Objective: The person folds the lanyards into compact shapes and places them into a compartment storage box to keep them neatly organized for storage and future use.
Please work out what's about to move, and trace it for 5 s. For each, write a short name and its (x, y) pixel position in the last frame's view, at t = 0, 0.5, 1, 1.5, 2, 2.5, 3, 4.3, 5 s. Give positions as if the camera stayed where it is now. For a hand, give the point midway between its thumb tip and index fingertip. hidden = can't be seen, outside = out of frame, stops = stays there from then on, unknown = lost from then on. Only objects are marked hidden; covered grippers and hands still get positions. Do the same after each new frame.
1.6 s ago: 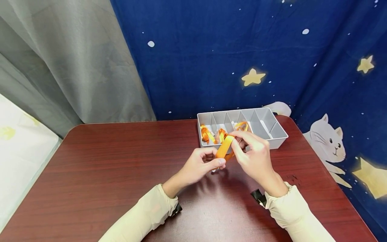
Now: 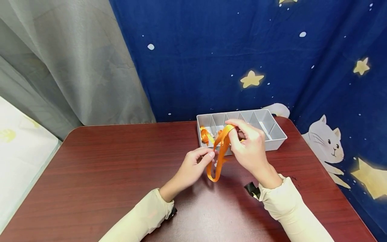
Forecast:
orange lanyard with white clip: (222, 149) (219, 151) (219, 154) (218, 158) (220, 162) (223, 165) (222, 166) (215, 162) (221, 160)
left hand: (213, 155) (211, 148) (220, 157) (218, 160) (221, 166) (222, 171) (226, 177) (215, 163) (221, 173)
right hand: (225, 125) (219, 127) (217, 128) (218, 129) (217, 131) (218, 131) (218, 133) (219, 132) (221, 131)

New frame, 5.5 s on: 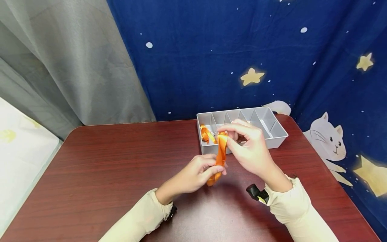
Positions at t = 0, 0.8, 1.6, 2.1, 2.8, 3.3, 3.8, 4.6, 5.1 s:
orange lanyard with white clip: (221, 157) (211, 163) (206, 164) (203, 162) (199, 157) (197, 157) (195, 153) (196, 162) (199, 159)
left hand: (221, 172) (205, 153) (205, 146) (207, 149) (203, 144) (201, 143) (198, 138) (193, 143) (195, 145)
right hand: (217, 135) (211, 160) (205, 169) (196, 163) (189, 161) (184, 164) (185, 167) (189, 176) (192, 170)

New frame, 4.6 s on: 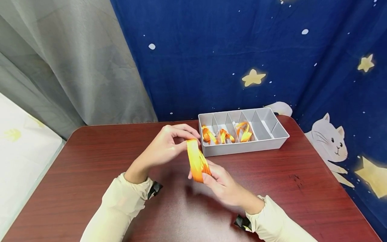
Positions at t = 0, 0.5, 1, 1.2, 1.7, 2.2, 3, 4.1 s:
orange lanyard with white clip: (197, 161) (201, 159) (206, 152) (205, 151) (201, 151) (198, 151) (202, 161) (204, 157)
left hand: (195, 143) (197, 144) (199, 145) (200, 146) (190, 143) (190, 138) (187, 160) (190, 148)
right hand: (191, 176) (194, 169) (200, 157) (203, 156) (197, 159) (195, 168) (205, 171) (207, 168)

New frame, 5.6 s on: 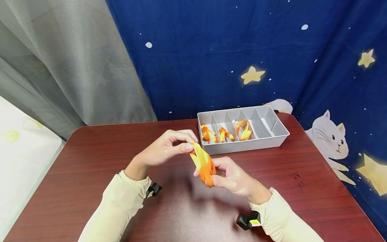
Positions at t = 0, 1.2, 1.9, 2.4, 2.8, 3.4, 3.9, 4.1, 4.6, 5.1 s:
orange lanyard with white clip: (204, 164) (214, 143) (213, 144) (211, 146) (212, 143) (212, 142) (207, 143) (209, 145) (226, 135) (243, 125)
left hand: (192, 151) (204, 148) (203, 152) (202, 151) (204, 147) (205, 149) (199, 152) (201, 153) stops
right hand: (198, 177) (206, 144) (207, 145) (204, 144) (207, 143) (206, 143) (198, 150) (199, 148) (217, 135) (236, 125)

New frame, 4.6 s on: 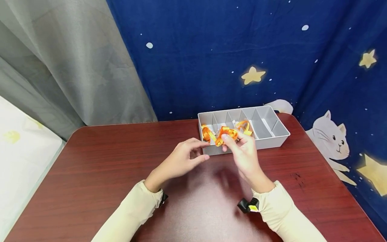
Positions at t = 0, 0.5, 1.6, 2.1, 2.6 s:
orange lanyard with white clip: (227, 135) (244, 125) (258, 121) (257, 124) (257, 125)
right hand: (218, 135) (237, 125) (256, 124) (256, 129) (254, 130)

